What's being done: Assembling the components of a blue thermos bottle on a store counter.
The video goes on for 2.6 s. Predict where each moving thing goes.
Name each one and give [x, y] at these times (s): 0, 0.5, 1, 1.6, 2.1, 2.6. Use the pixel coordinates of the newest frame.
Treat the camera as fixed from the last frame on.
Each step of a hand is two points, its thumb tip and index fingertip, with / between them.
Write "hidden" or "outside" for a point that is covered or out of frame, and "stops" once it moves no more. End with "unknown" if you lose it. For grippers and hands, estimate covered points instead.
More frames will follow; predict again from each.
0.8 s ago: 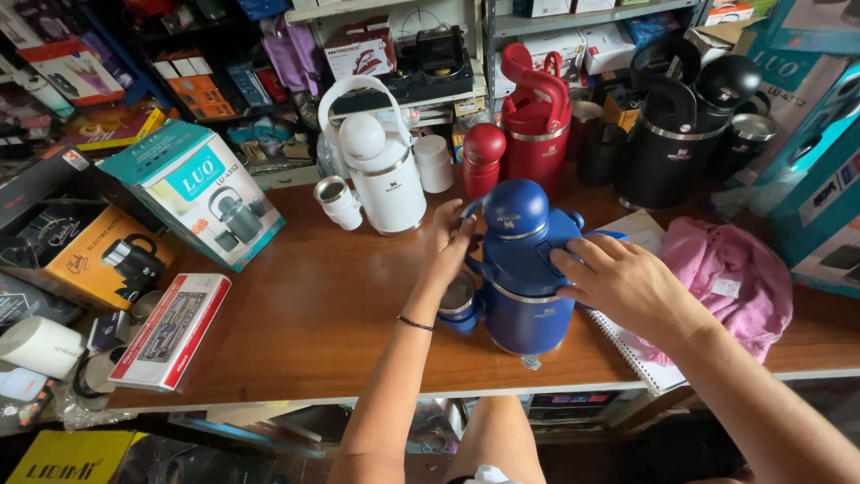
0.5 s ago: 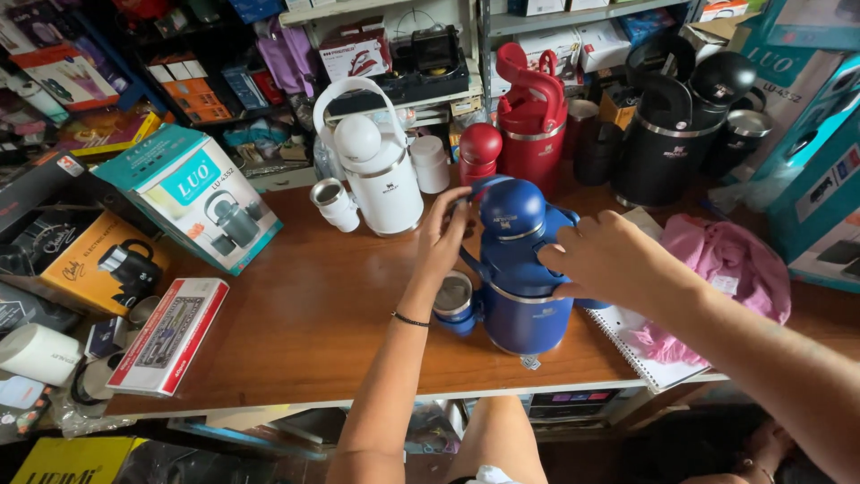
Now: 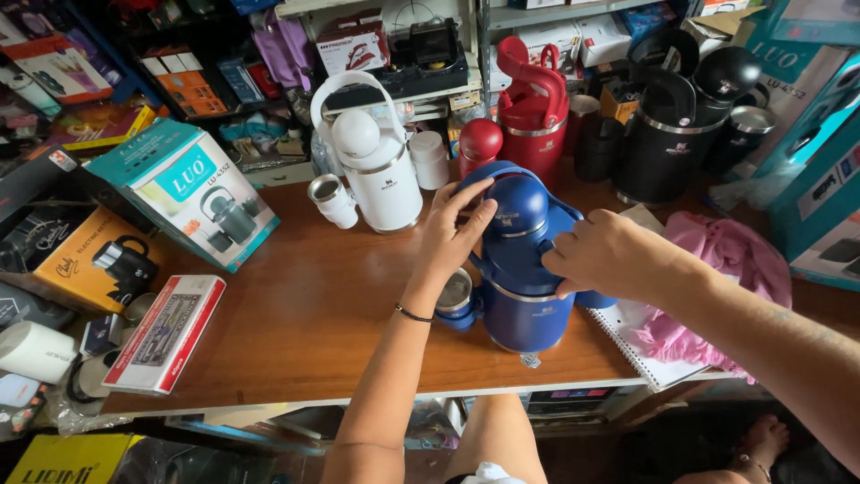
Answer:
left hand: [493, 204]/[489, 179] [495, 204]/[490, 178] [499, 208]/[494, 181] [512, 205]/[516, 187] [504, 247]/[474, 219] [530, 350]/[508, 317]
right hand: [560, 298]/[570, 258] [552, 294]/[579, 265] [556, 286]/[557, 239] [560, 288]/[572, 240] [585, 238]/[625, 189] [589, 173]/[566, 195]

